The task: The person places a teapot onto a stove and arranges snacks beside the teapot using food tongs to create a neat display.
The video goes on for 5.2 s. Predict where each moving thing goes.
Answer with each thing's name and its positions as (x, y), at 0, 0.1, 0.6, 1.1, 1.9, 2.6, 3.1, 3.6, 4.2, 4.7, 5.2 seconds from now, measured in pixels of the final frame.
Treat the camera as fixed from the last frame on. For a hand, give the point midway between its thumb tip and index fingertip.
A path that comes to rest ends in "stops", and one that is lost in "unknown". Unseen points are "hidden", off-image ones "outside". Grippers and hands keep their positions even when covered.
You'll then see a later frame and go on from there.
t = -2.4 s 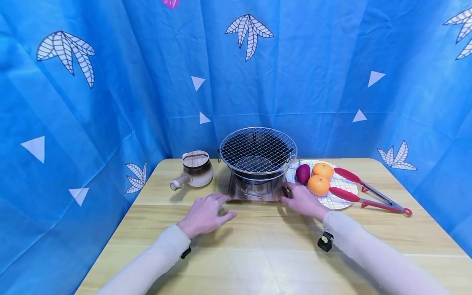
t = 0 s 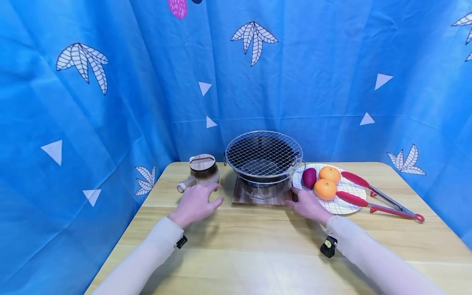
left hand: (218, 193) (216, 191) (202, 182) (192, 178) (184, 177) (186, 185) stops

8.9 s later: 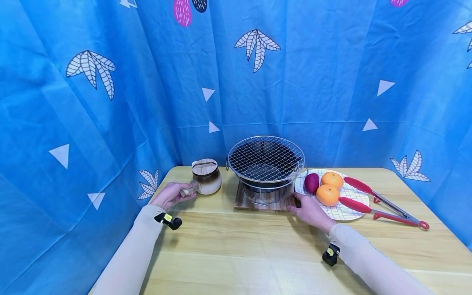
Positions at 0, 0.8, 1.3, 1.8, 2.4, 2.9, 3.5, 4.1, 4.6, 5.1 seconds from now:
brown and cream ceramic teapot with side handle: (206, 176) (204, 170) (202, 163) (200, 155) (201, 146) (203, 141) (209, 135) (220, 131) (227, 128) (234, 128)
left hand: (190, 187) (186, 181) (184, 173) (180, 165) (182, 156) (184, 150) (191, 143) (200, 137) (208, 134) (216, 134)

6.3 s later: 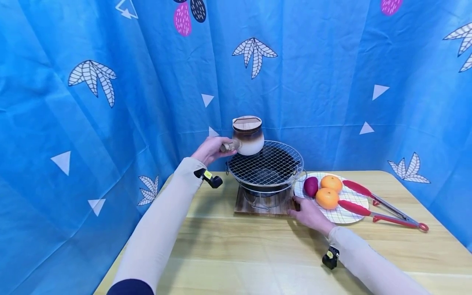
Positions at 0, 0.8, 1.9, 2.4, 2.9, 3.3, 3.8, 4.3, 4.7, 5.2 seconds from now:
left hand: (229, 141) (235, 142) (237, 143) (236, 140) (227, 143) (220, 147) (218, 154) (218, 165) (219, 174) (221, 185)

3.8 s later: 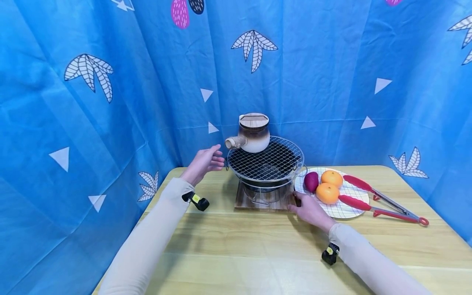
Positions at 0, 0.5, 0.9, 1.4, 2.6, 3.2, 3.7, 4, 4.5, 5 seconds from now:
left hand: (218, 150) (218, 161) (219, 170) (221, 181) (230, 201) (234, 203) stops
right hand: (288, 199) (288, 199) (288, 199) (288, 199) (288, 198) (288, 199) (288, 199) (288, 199) (290, 202) (298, 204)

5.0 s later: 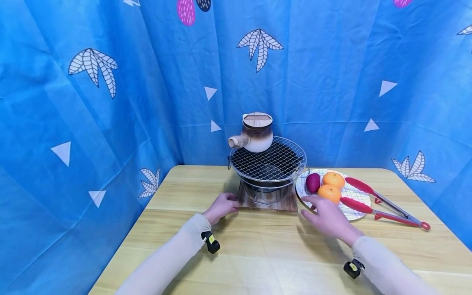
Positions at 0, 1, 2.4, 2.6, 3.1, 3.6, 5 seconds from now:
right hand: (299, 205) (341, 199) (372, 204) (374, 206) (377, 209) (379, 214) (381, 215)

